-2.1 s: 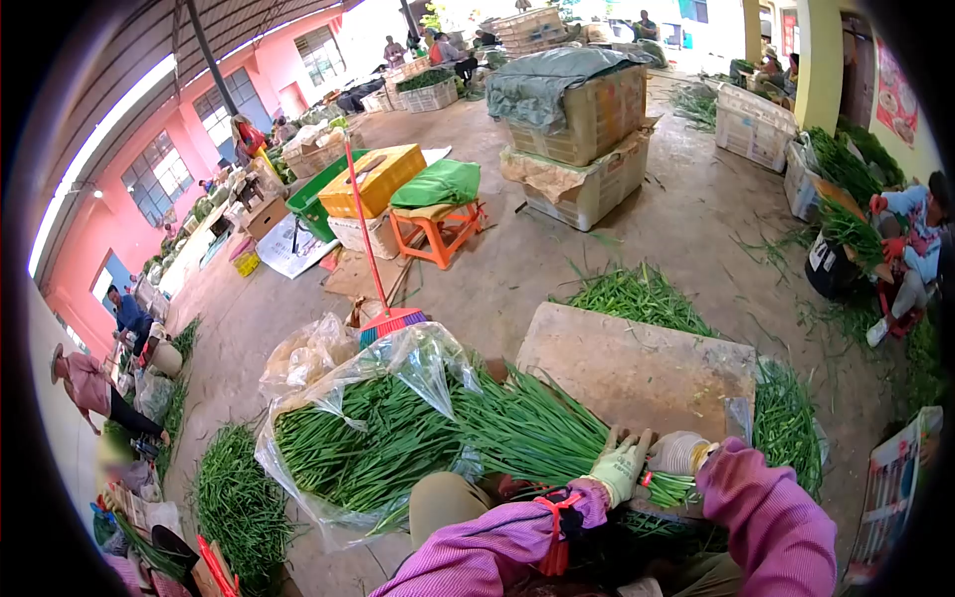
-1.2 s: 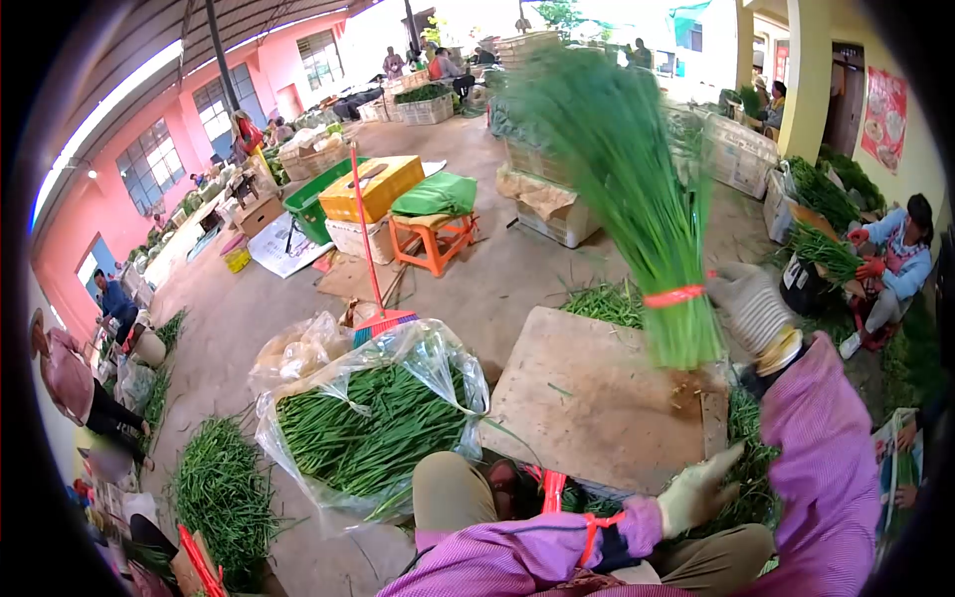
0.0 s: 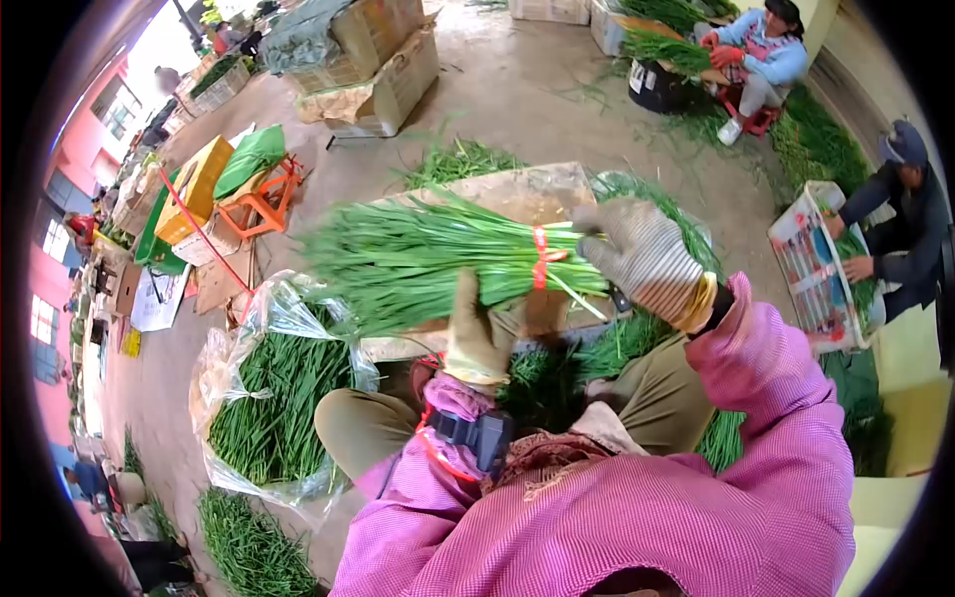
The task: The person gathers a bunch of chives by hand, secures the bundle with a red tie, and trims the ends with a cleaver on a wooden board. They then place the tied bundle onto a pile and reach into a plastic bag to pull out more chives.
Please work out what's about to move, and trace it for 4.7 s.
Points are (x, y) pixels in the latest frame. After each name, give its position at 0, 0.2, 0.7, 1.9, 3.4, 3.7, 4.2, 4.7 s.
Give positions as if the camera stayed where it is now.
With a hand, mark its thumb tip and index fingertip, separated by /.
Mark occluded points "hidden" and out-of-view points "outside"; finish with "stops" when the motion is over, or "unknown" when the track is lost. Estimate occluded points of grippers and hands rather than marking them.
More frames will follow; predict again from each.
chive bundle with red tie: (455, 261) (435, 271) (463, 295) (524, 253) (529, 344) (531, 350) (551, 350) (553, 363)
left hand: (466, 270)/(492, 252) (443, 275)/(462, 262) (513, 316)/(515, 318) (548, 274)/(542, 216) (506, 329)/(538, 290) (513, 327)/(542, 301) (544, 325)/(558, 291) (543, 323)/(554, 310)
right hand: (585, 253)/(587, 218) (560, 301)/(566, 221) (557, 284)/(562, 279) (589, 215)/(597, 205) (606, 239)/(600, 217) (581, 281)/(573, 260) (654, 229)/(658, 207) (831, 161)/(852, 147)

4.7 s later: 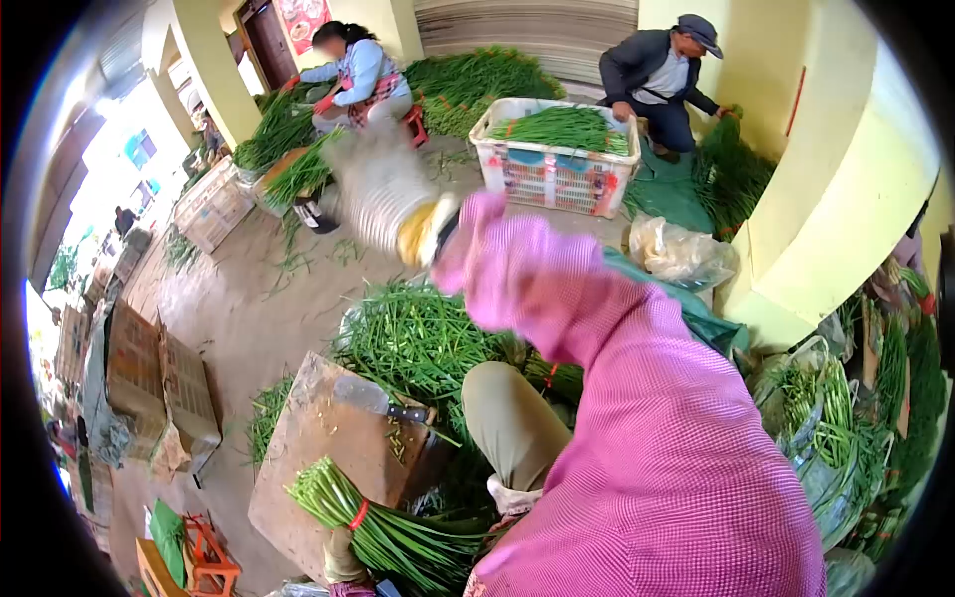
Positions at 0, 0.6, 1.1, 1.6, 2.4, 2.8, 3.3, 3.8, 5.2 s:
chive bundle with red tie: (385, 530) (265, 519) (380, 489) (384, 435) (365, 465) (381, 485) (365, 421) (577, 261) (555, 318)
left hand: (341, 525)/(354, 499) (204, 533)/(194, 506) (425, 521)/(440, 492) (417, 520)/(389, 483) (349, 492)/(367, 474) (337, 508)/(359, 488) (354, 401)/(382, 389) (492, 346)/(507, 343) (328, 575)/(336, 563)
right hand: (334, 200)/(343, 153) (403, 415)/(403, 396) (424, 464)/(412, 498) (432, 469)/(418, 475) (453, 506)/(428, 481) (392, 512)/(345, 510) (426, 446)/(378, 421) (616, 309)/(604, 266) (477, 373)/(490, 373)

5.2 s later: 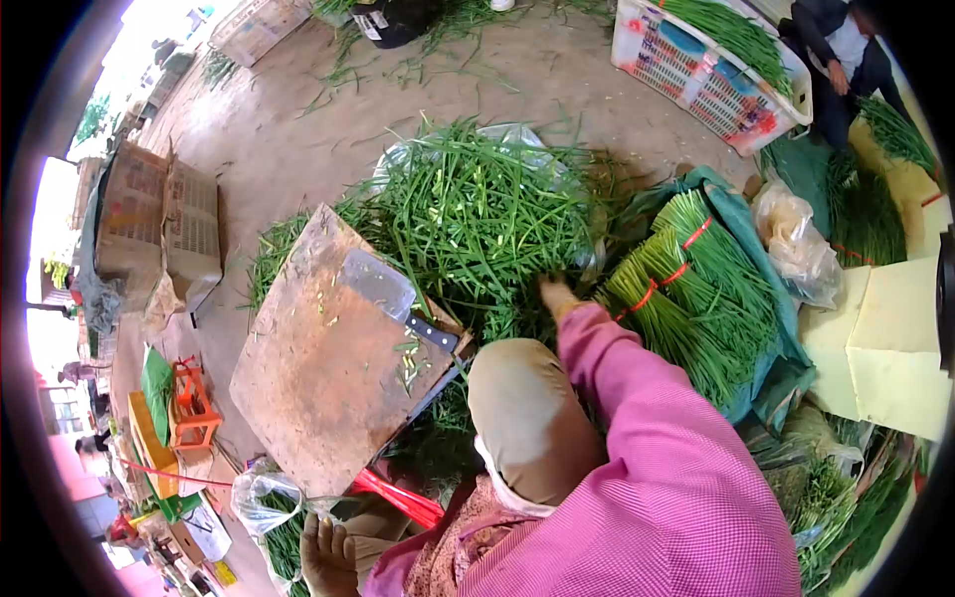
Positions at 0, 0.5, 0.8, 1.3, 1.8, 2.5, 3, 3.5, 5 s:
clear plastic bag of chive scraps: (477, 209) (482, 200) (490, 203) (471, 193) (450, 189) (485, 185) (468, 171) (468, 168) (473, 214)
left hand: (299, 530)/(310, 509) (385, 317)/(368, 290) (494, 278)/(474, 243) (557, 307)/(557, 302) (557, 308)/(554, 306) (440, 247)/(433, 227) (479, 230)/(466, 218) (401, 122)/(406, 127) (447, 431)/(444, 426)
right hand: (533, 272)/(548, 274) (576, 230)/(587, 237) (587, 254)/(590, 255) (571, 252)/(577, 256) (479, 157)/(494, 130) (473, 230)/(466, 210) (481, 95)/(488, 103) (456, 103)/(457, 100) (456, 419)/(451, 407)

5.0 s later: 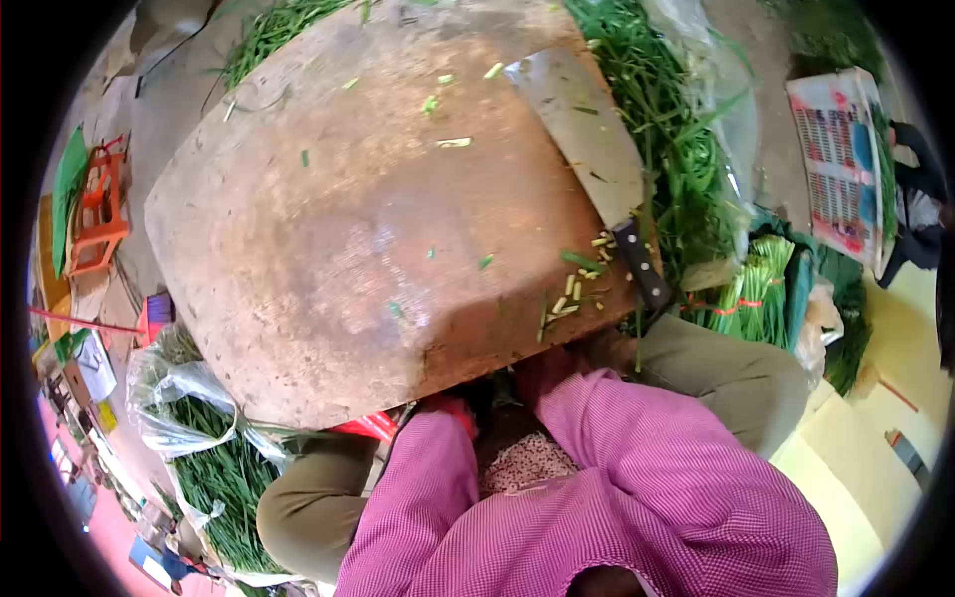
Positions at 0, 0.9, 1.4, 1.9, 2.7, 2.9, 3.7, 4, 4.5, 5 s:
clear plastic bag of chive scraps: (694, 134) (694, 128) (713, 130) (705, 127) (816, 179) (804, 162) (663, 105) (753, 99) (740, 117) (695, 129)
handful of loose chive scraps: hidden (686, 366) (764, 305) (719, 214) (766, 180) hidden hidden hidden hidden hidden
left hand: (454, 338)/(447, 327) (667, 302)/(674, 312) (770, 244)/(769, 254) (758, 139)/(748, 153) (762, 245)/(750, 210) (824, 352)/(828, 316) (720, 379)/(719, 360) (733, 395)/(733, 367) (730, 429)/(728, 397) (780, 121)/(742, 91)
right hand: (520, 353)/(510, 330) (753, 276)/(760, 283) (783, 278)/(773, 275) (768, 251)/(757, 241) (887, 303)/(880, 281) (888, 306)/(876, 287) outside unknown

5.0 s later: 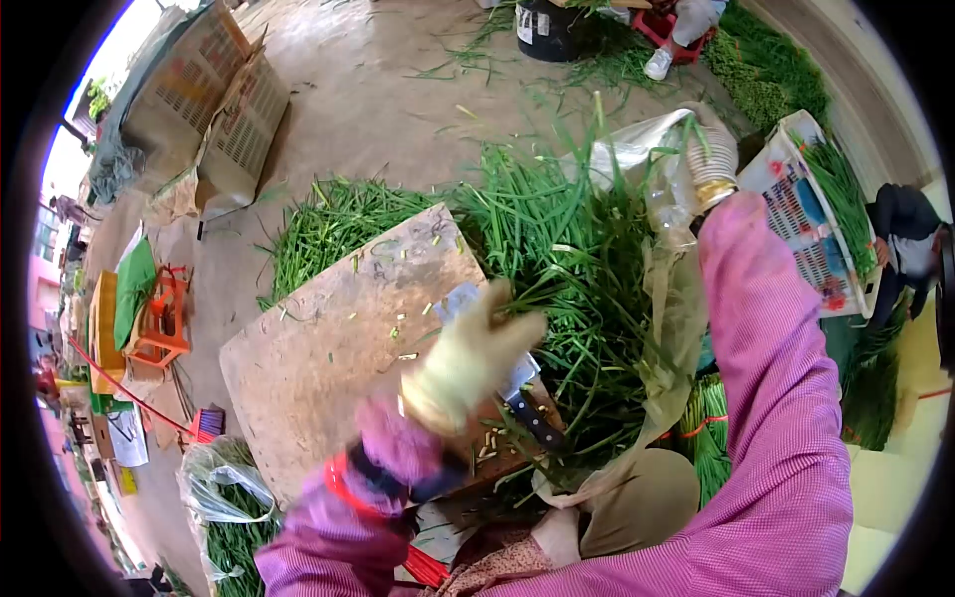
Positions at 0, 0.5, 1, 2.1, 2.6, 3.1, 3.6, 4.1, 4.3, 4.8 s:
clear plastic bag of chive scraps: (612, 291) (653, 296) (667, 285) (598, 288) (625, 286) (609, 306) (607, 316) (555, 325) (555, 338) (555, 338)
handful of loose chive scraps: (537, 224) (625, 190) (662, 250) (625, 252) (625, 252) (625, 252) (625, 252) hidden hidden hidden
left hand: (538, 319)/(529, 302) (643, 259)/(618, 224) (626, 247)/(606, 235) (479, 207)/(469, 204) (508, 184)/(491, 185) (454, 191)/(440, 192) (534, 399)/(550, 365) (502, 577)/(505, 557) outside (374, 557)/(357, 541)
right hand: (681, 116)/(677, 107) (731, 137)/(723, 125) (744, 177)/(737, 156) (624, 329)/(617, 295) (660, 414)/(653, 415) (746, 431)/(739, 430) (651, 251)/(653, 215) (618, 429)/(606, 409) (660, 425)/(664, 409) (432, 554)/(433, 545)

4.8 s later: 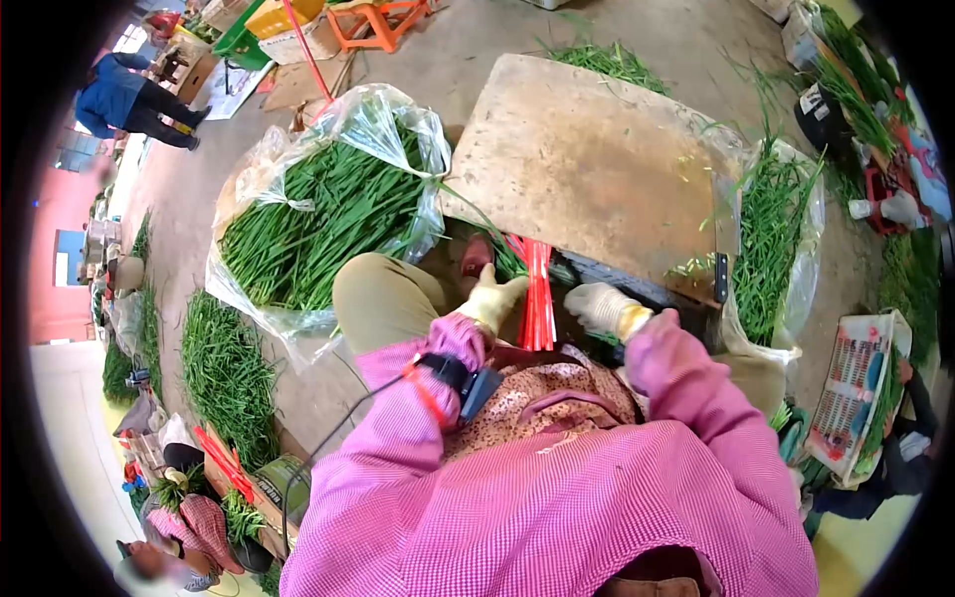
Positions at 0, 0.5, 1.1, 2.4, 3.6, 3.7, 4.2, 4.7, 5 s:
bunch of red ties: (537, 291) (538, 294) (536, 290) (536, 291) (513, 277) stops
single red tie: hidden (564, 318) (560, 333) hidden (570, 334) (566, 313) (594, 157) (537, 178) (493, 196)
clear plastic bag of long chives: (325, 221) (325, 221) (325, 221) (325, 221) (325, 221) (325, 221) (325, 221) (336, 219) (330, 198)
left hand: (526, 276)/(497, 261) (553, 293)/(552, 292) (549, 286)/(552, 290) (544, 288)/(548, 292) (585, 272)/(598, 274) (594, 267)/(604, 261) (302, 249)/(272, 216) (274, 195)/(269, 177) (243, 187)/(230, 177)
right hand: (570, 314)/(574, 309) (566, 324)/(567, 329) (572, 353)/(574, 364) (567, 305)/(559, 330) (587, 420)/(586, 409) (584, 406)/(581, 404) (619, 196)/(629, 219) (389, 150)/(409, 137) (321, 30)/(326, 42)

